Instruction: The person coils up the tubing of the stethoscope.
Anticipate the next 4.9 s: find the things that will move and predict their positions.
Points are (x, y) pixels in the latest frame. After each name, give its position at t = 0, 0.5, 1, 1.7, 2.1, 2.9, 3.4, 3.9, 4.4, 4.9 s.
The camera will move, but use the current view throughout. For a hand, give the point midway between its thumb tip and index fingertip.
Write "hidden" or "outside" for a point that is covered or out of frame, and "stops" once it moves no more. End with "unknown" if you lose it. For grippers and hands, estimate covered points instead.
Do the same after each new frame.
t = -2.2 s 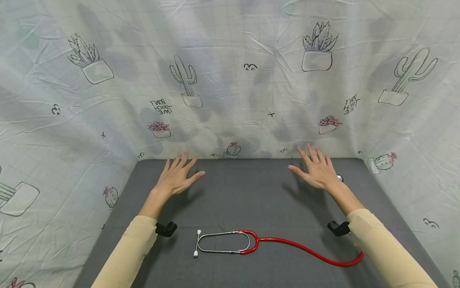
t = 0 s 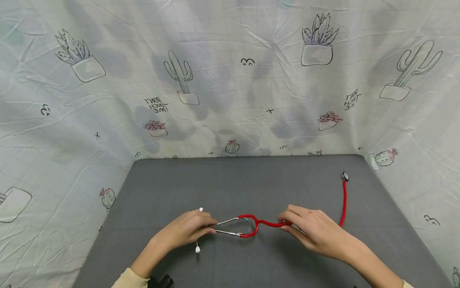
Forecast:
red stethoscope: (257, 222) (275, 237) (275, 220) (260, 184) (259, 184) (246, 176) (244, 183) (243, 200) (264, 216) (261, 208)
left hand: (214, 233) (232, 245) (235, 232) (226, 203) (226, 202) (218, 195) (216, 198) (225, 210) (238, 230) (234, 222)
right hand: (278, 231) (263, 212) (246, 200) (235, 206) (237, 215) (241, 212) (253, 210) (246, 207) (248, 187) (246, 186)

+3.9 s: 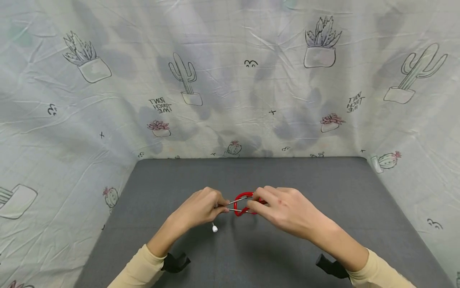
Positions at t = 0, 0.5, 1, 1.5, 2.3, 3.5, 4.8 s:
red stethoscope: (246, 202) (266, 218) (263, 209) (254, 189) (238, 181) (239, 196) (256, 226)
left hand: (227, 211) (241, 231) (237, 224) (229, 202) (223, 195) (224, 208) (236, 234)
right hand: (249, 208) (251, 188) (248, 187) (243, 193) (242, 210) (262, 214) (250, 205)

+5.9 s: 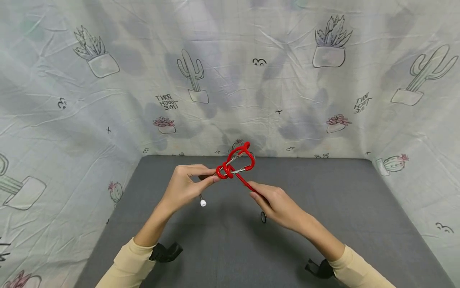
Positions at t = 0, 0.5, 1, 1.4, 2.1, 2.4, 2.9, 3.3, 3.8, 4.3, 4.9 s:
red stethoscope: (233, 166) (213, 158) (230, 186) (250, 216) (249, 208) (240, 188) (233, 174) (232, 173) (228, 175) (236, 180) (242, 187)
left hand: (217, 179) (200, 168) (216, 194) (234, 221) (229, 211) (223, 197) (219, 186) (217, 184) (215, 186) (225, 190) (232, 197)
right hand: (244, 192) (251, 208) (248, 208) (251, 184) (253, 186) (248, 198) (239, 198) (240, 203) (256, 195) (253, 189) (252, 178)

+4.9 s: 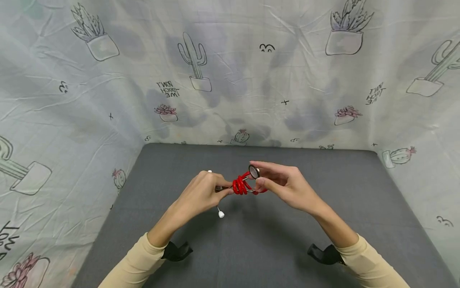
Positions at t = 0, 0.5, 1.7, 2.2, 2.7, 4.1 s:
right hand: (252, 175) (250, 184) (249, 183) (255, 180) (256, 180) (263, 175)

